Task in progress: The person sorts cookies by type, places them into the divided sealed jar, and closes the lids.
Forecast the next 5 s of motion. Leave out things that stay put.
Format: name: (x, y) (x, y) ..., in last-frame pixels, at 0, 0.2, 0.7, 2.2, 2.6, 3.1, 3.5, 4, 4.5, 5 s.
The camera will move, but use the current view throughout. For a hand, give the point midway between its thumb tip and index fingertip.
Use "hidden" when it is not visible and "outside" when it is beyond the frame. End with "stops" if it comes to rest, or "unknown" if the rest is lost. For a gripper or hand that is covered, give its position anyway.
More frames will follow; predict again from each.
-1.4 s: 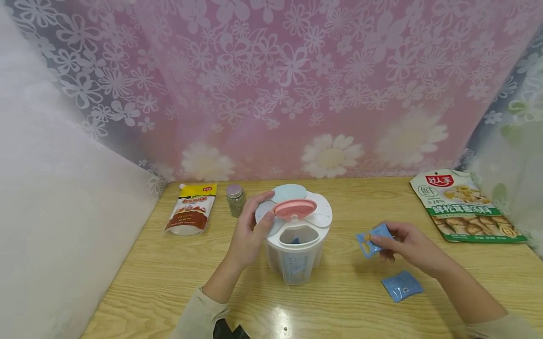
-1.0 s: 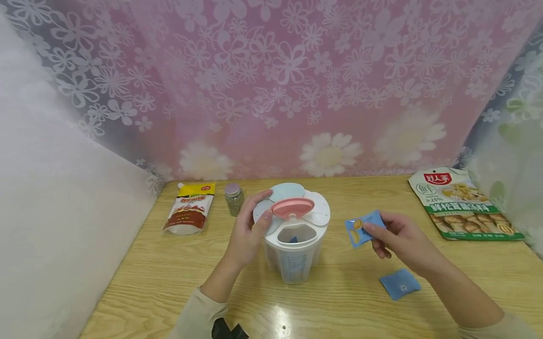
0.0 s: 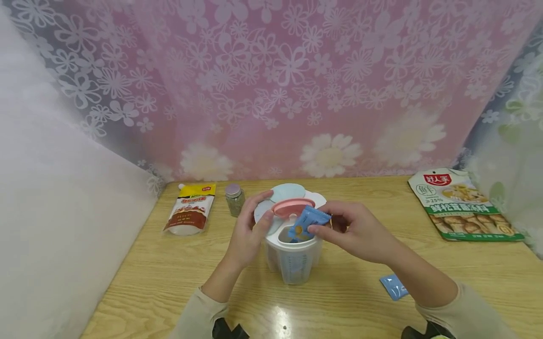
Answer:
blue cookie packet: (398, 285) (398, 285) (398, 285) (400, 282) (394, 280) (380, 276) (365, 254) (340, 231) (308, 219) (297, 237)
right hand: (318, 229) (319, 231) (339, 236) (398, 277) (395, 277) (387, 264) (376, 244) (358, 224) (330, 217) (324, 210)

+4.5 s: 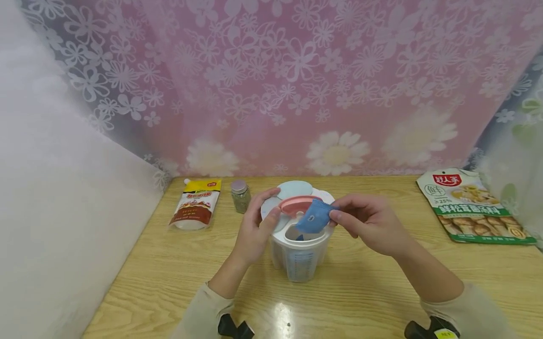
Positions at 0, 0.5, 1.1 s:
blue cookie packet: (316, 218) (304, 236) hidden

